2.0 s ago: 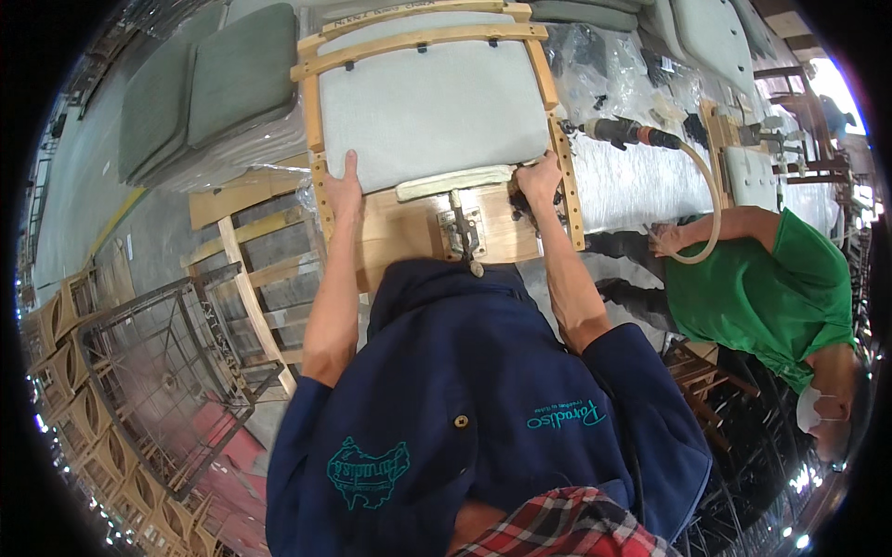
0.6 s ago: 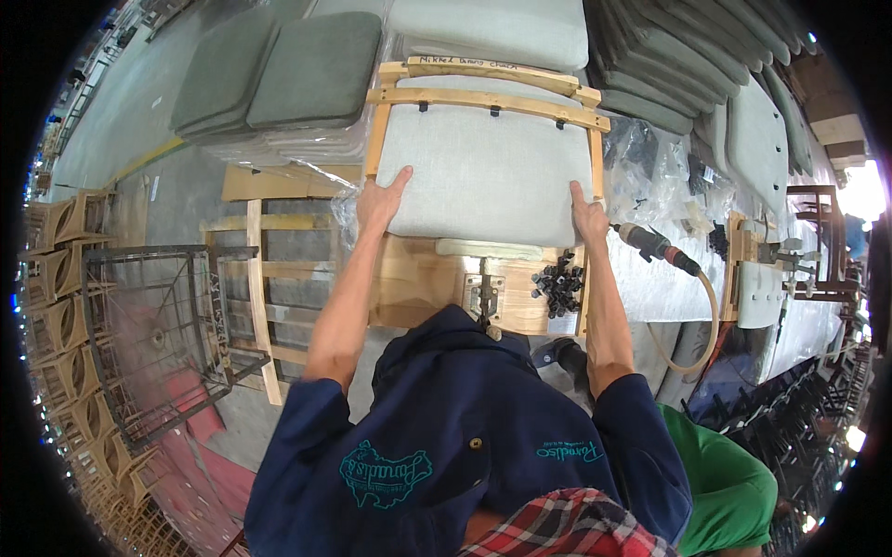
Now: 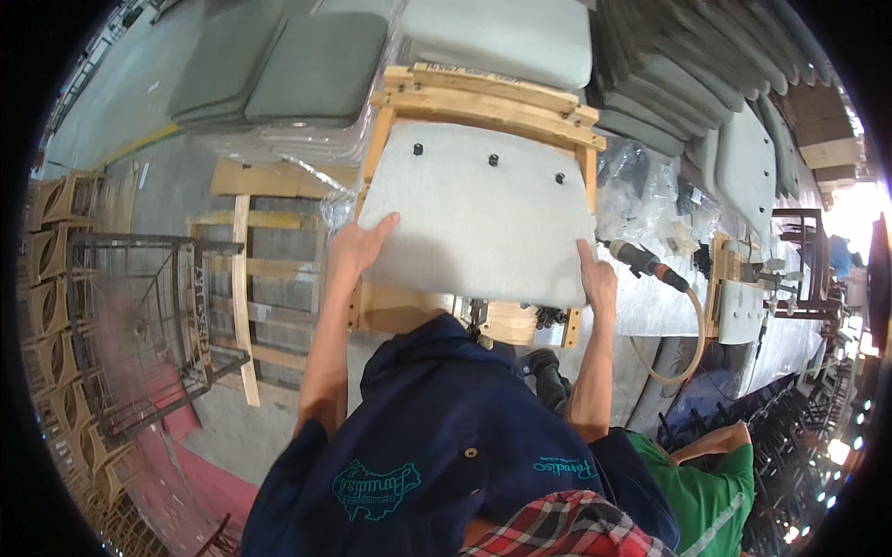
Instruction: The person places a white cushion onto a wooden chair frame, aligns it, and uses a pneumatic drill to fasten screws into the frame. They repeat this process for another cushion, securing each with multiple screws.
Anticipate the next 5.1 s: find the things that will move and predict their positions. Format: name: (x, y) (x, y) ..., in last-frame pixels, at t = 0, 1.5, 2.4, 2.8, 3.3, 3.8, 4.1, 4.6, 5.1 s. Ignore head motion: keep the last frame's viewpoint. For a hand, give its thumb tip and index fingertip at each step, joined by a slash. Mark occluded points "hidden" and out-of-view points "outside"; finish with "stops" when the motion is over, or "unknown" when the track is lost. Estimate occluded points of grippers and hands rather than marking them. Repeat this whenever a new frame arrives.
white cushion with three black clips: (481, 209) (475, 214) (475, 214) (475, 214) (472, 211) (475, 208) (472, 217) (493, 209) (565, 202)
left hand: (392, 221)/(365, 228) (458, 183)/(431, 164) (449, 188)/(423, 166) (446, 190)/(419, 165) (428, 204)/(385, 180) (410, 207)/(415, 215) (409, 218)/(403, 220) (364, 249)/(357, 225) (281, 288)/(294, 233)
right hand: (577, 242)/(590, 271) (492, 179)/(498, 162) (486, 194)/(494, 178) (487, 198)/(502, 177) (526, 213)/(562, 196) (580, 231)/(607, 231) (580, 233)/(602, 229) (623, 302)/(641, 271) (658, 399)/(694, 338)

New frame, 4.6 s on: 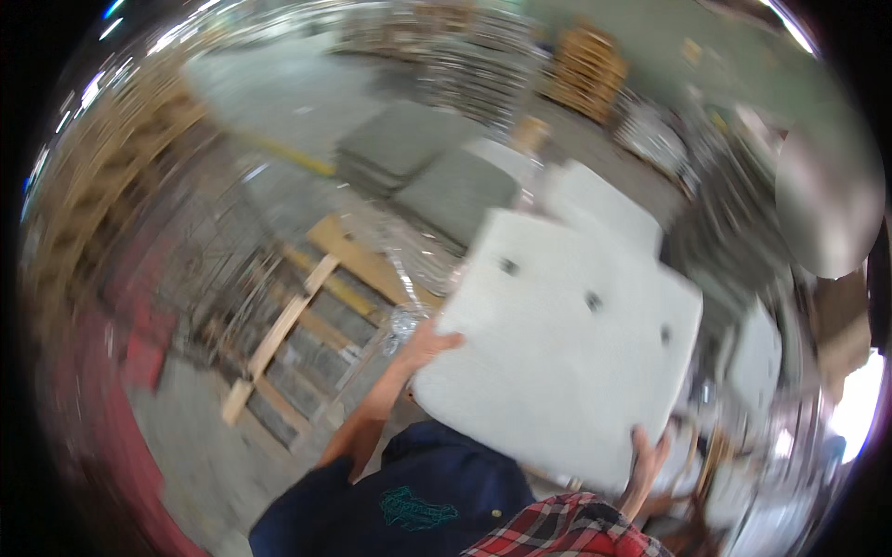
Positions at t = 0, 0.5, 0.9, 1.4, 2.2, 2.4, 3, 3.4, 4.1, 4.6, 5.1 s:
white cushion with three black clips: (560, 348) (617, 335) (720, 303) (830, 356) (759, 344) (762, 353) stops
left hand: (463, 338)/(457, 323) (421, 318)/(430, 296) (645, 256)/(609, 187) (751, 152)/(739, 124) (511, 346)/(499, 340) (517, 370)/(503, 359) (481, 420)/(475, 407) (452, 385)/(449, 370) (444, 378)/(437, 347) stops
right hand: (636, 430)/(651, 414) (664, 474)/(690, 441) (732, 445)/(728, 414) (831, 373)/(830, 355) (743, 366)/(736, 376) (747, 377)/(745, 379) (626, 441)/(636, 429) (512, 466)/(521, 462) (519, 445)/(527, 443) (522, 448)/(532, 447) (515, 456)/(526, 452)

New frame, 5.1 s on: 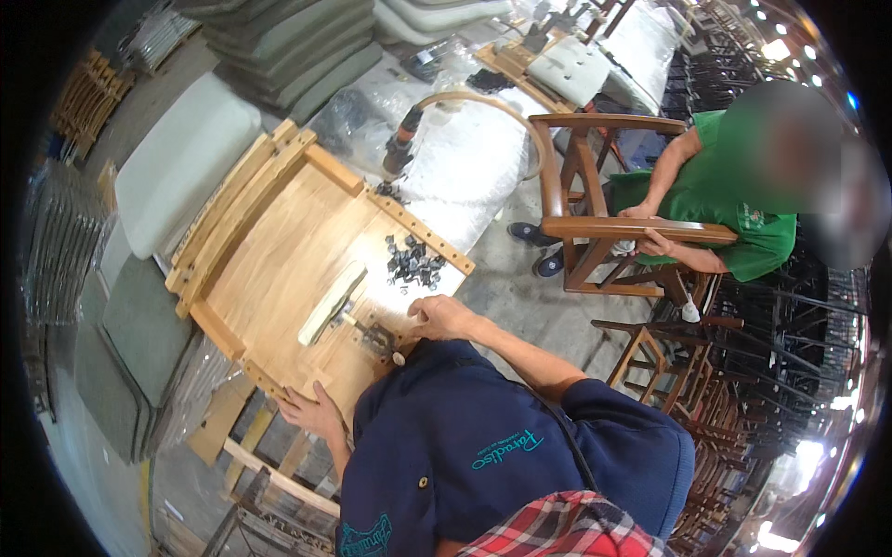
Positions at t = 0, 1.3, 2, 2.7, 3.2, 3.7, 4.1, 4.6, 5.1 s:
plain white cushion: (181, 160) (181, 160) (181, 160) (191, 151) (181, 165) (207, 258) (213, 293) (206, 304) (120, 322)
left hand: (316, 383)/(285, 386) (320, 384)/(291, 388) (235, 326)/(229, 329) (178, 182)/(190, 189) (160, 207)/(165, 218) (205, 318)/(208, 323) (199, 356)/(208, 356) (192, 357)/(192, 371) (131, 437)/(103, 436)
right hand: (416, 334)/(416, 314) (408, 331)/(408, 312) (401, 317)/(405, 299) (438, 306)/(446, 294) (434, 309)/(440, 294) (327, 218)/(335, 222) (270, 202)/(281, 204) (257, 204)/(288, 193) (241, 220)/(244, 236)

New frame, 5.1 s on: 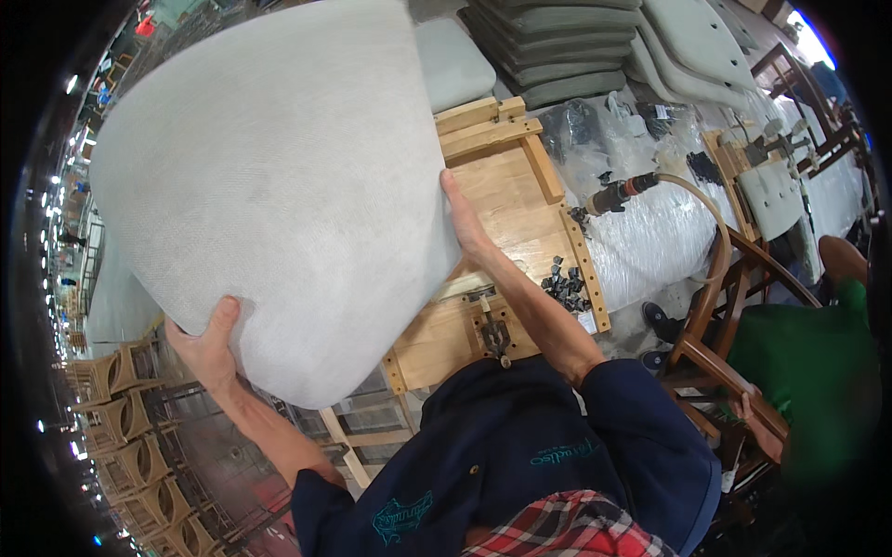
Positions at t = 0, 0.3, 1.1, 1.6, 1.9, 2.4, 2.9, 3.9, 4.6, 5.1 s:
plain white cushion: (286, 195) (346, 184) (458, 244) (415, 258) (420, 263) (426, 255) (450, 258) (451, 242) stops
left hand: (228, 292)/(193, 269) (302, 299)/(246, 249) (464, 253)/(475, 225) (416, 303)/(388, 276) (421, 306)/(401, 281) (371, 291)/(319, 284) (368, 307)/(365, 305) (430, 318)/(428, 310) (468, 311)/(445, 296) (465, 295)/(439, 289)
right hand: (445, 169)/(432, 180) (491, 149)/(447, 151) (514, 209)/(483, 201) (609, 233)/(597, 214) (506, 231)/(533, 200) (539, 261)/(558, 243) (578, 237)/(590, 228) (546, 253)/(542, 244) (537, 266)/(551, 248) (523, 274)/(538, 253)

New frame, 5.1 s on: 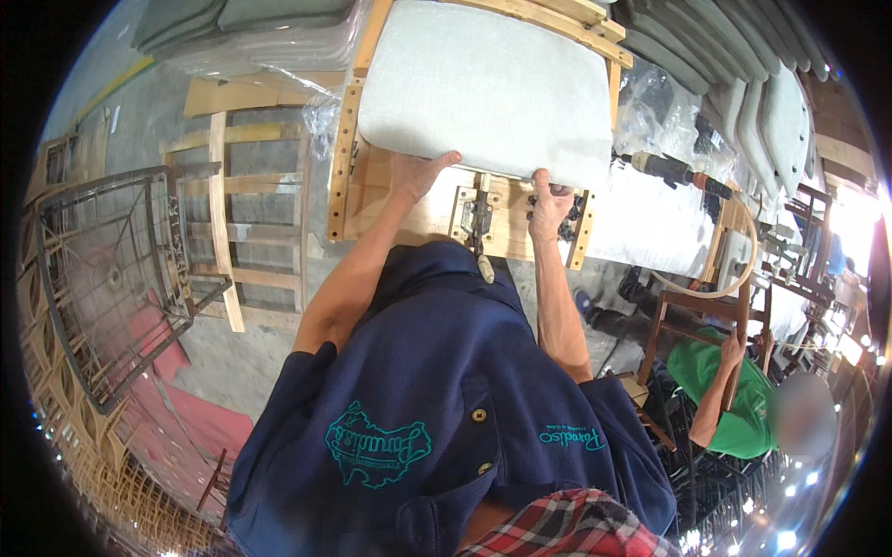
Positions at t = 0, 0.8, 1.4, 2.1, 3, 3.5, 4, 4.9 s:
left hand: (465, 157)/(432, 136) (460, 139)/(433, 151) (463, 105)/(433, 65) (460, 103)/(442, 60) (513, 148)/(498, 93) (512, 146)/(496, 92) unknown
right hand: (535, 171)/(555, 160) (539, 158)/(553, 161) (554, 125)/(589, 115) (548, 110)/(567, 96) (544, 241)/(550, 234) (459, 267)/(473, 245) (446, 247)/(459, 237) (480, 181)/(492, 180)

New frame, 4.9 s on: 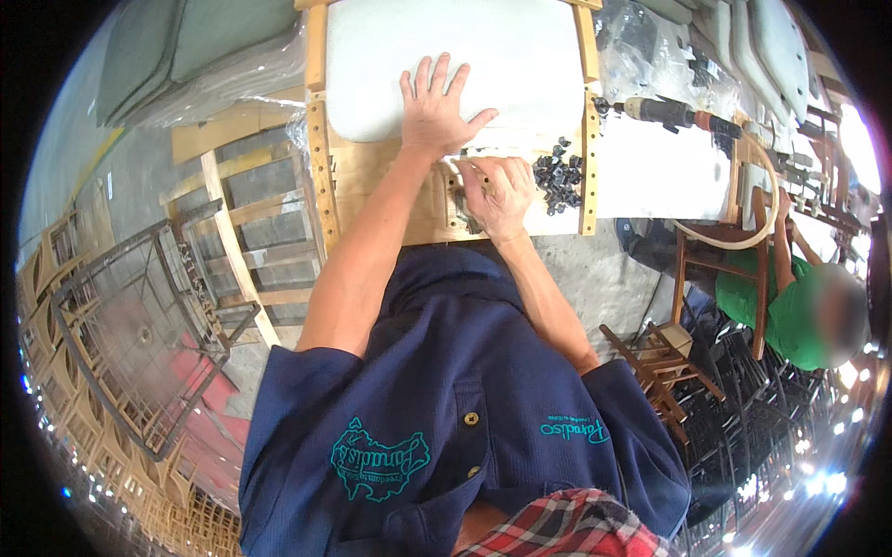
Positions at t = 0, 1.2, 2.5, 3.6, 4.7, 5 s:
few small dark screws: hidden hidden (600, 146) (607, 156) (469, 54) (469, 54)
right hand: (461, 168)/(471, 164) (603, 143)/(601, 137) (601, 145)/(603, 145) (605, 155)/(606, 156) (505, 63)/(503, 59) (600, 141)/(600, 138)

